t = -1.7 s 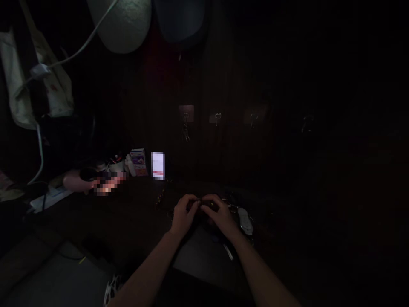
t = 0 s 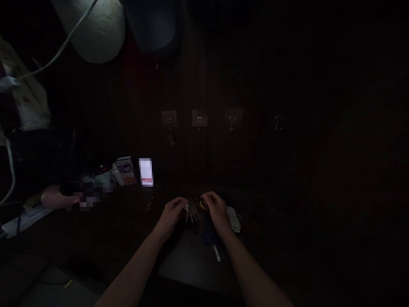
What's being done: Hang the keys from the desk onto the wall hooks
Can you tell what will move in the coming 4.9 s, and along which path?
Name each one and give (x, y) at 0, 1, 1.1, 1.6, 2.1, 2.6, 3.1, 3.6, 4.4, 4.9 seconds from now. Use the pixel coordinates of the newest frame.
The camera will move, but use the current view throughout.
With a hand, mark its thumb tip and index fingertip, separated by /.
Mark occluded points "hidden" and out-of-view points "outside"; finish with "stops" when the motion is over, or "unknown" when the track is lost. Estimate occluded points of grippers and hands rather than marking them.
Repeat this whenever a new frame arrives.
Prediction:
bunch of silver keys: (191, 212) (165, 150) (162, 141) (170, 138) stops
left hand: (189, 201)/(189, 204) (162, 144)/(163, 145) (160, 134)/(161, 135) (167, 129)/(168, 130) (163, 135)/(166, 131) (164, 143)/(165, 140) (163, 156)/(165, 156) (169, 172)/(171, 172) (188, 205)/(193, 202) (201, 220)/(205, 211)
right hand: (203, 194)/(202, 199) (204, 194)/(203, 199) (204, 194)/(202, 199) (202, 194)/(201, 200) (200, 195)/(200, 199) (202, 195)/(201, 199) (202, 195)/(201, 200) (202, 195)/(201, 200) (237, 198)/(236, 202) (250, 212)/(247, 215)

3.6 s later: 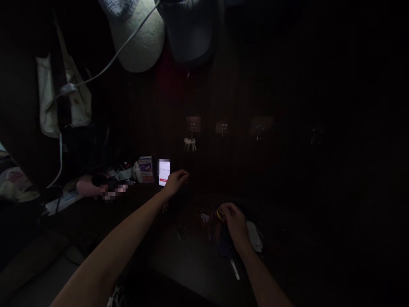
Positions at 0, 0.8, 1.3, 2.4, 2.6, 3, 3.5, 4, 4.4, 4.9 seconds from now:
blue key fob on a ring: hidden hidden hidden hidden hidden hidden hidden hidden (216, 211) (226, 213)
yellow carabiner keychain with brown tag: (220, 213) (223, 219) (223, 219) (225, 226) (225, 231) stops
left hand: (188, 176)/(189, 176) (206, 212)/(210, 210) (219, 230)/(222, 221) (225, 234)/(227, 229) (224, 231)/(224, 233) (230, 221)/(230, 213) (214, 217)/(218, 210) (217, 220)/(217, 216) (222, 211)/(219, 209) (224, 213)/(219, 212)
right hand: (221, 204)/(220, 209) (262, 213)/(259, 218) (275, 232)/(271, 235) (271, 232)/(263, 227) (271, 232)/(263, 229) (271, 231)/(265, 230) (272, 231)/(265, 233) (271, 231)/(265, 233) (265, 224)/(258, 226) (228, 214)/(224, 213)

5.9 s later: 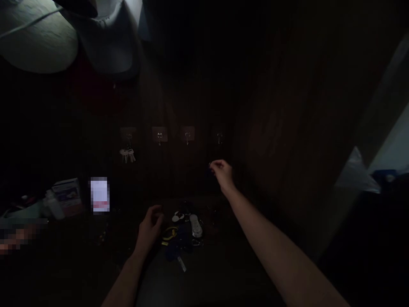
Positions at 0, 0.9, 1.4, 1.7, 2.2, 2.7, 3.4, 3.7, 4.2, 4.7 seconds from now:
blue key fob on a ring: (211, 167) (220, 151) stops
yellow carabiner keychain with brown tag: (169, 233) (169, 233) (169, 233) (169, 233) (169, 233) (171, 231) (158, 226) (153, 224) (144, 221) (144, 221)
left hand: (163, 215)/(162, 208) (163, 215)/(162, 210) (162, 216)/(163, 211) (163, 217)/(165, 212) (169, 228)/(177, 223) (172, 233)/(178, 224) (148, 224)/(154, 216) (157, 222)/(164, 215) (177, 233)/(183, 217) (169, 222)/(170, 222)
right hand: (211, 164)/(212, 164) (222, 147)/(221, 147) (212, 175)/(212, 174) (205, 195)/(205, 194) (195, 213)/(191, 216) (186, 226)/(182, 227) (181, 241)/(179, 242) (183, 231)/(182, 235) (192, 215)/(188, 212) (192, 215)/(193, 219)

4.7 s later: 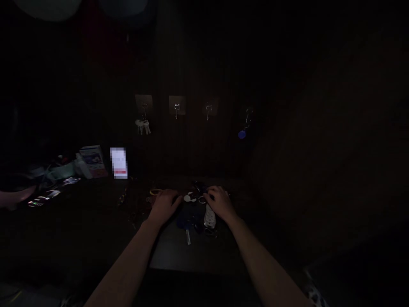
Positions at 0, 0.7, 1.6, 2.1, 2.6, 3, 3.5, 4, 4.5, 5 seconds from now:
blue key fob with metal clasp: hidden hidden (213, 189) (214, 185) (219, 179) (204, 182) (201, 183) (192, 189) (190, 189) (219, 177)
white round tags on a ring: (189, 198) (191, 199) (193, 199) (180, 197) hidden hidden hidden hidden hidden (176, 206)
left hand: (181, 197)/(181, 197) (185, 203)/(188, 201) (189, 203)/(196, 198) (176, 194)/(181, 196) (179, 199)/(183, 196) (202, 203)/(198, 198) (190, 193)/(188, 191) (189, 194)/(192, 190) (183, 191)/(187, 185) (170, 184)/(174, 184)
right hand: (204, 194)/(204, 198) (215, 189)/(211, 189) (212, 191)/(209, 192) (216, 183)/(213, 186) (221, 178)/(222, 180) (206, 181)/(206, 183) (204, 183)/(205, 183) (195, 192)/(189, 190) (193, 193)/(190, 192) (217, 177)/(219, 175)

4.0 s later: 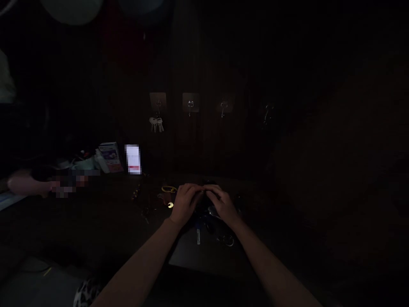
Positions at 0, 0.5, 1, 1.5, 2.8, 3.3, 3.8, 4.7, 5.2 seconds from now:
blue key fob with metal clasp: (204, 188) (202, 188) (233, 178) (264, 143) (259, 139) stops
left hand: (201, 194)/(204, 189) (195, 190)/(199, 184) (182, 182)/(185, 182) (183, 183)/(186, 184) (185, 182)/(187, 185) (185, 183)/(187, 184) (190, 185)/(192, 186) (202, 198)/(204, 198) (202, 198)/(204, 199)
right hand: (207, 191)/(201, 189) (205, 192)/(203, 191) (232, 177)/(233, 176) (265, 141)/(267, 139) (261, 146)/(263, 145) (257, 170)/(257, 170) (256, 184)/(254, 184) (245, 192)/(242, 190) (242, 189)/(241, 191)

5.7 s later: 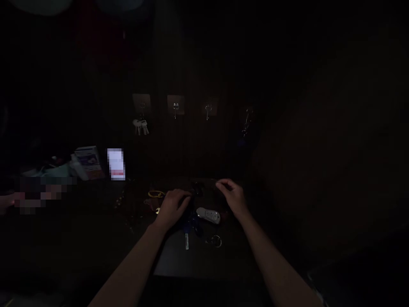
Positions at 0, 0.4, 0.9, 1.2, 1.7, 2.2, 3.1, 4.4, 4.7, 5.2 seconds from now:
dark key fob on a ring: (190, 197) (196, 196) (189, 192) (192, 191) (190, 192) (190, 191) (192, 191) (212, 179) (232, 160) (248, 135)
left hand: (189, 198)/(192, 196) (193, 199)/(194, 196) (188, 190)/(189, 192) (190, 192)/(192, 193) (187, 192)/(191, 188) (188, 192)/(191, 188) (188, 193)/(189, 185) (175, 187)/(176, 183) stops
right hand: (217, 183)/(217, 185) (201, 193)/(200, 195) (192, 201)/(191, 192) (193, 198)/(190, 195) (194, 200)/(190, 190) (193, 202)/(191, 189) (197, 194)/(193, 190) (216, 178)/(215, 180) (237, 159)/(236, 161) (256, 125)/(256, 127)

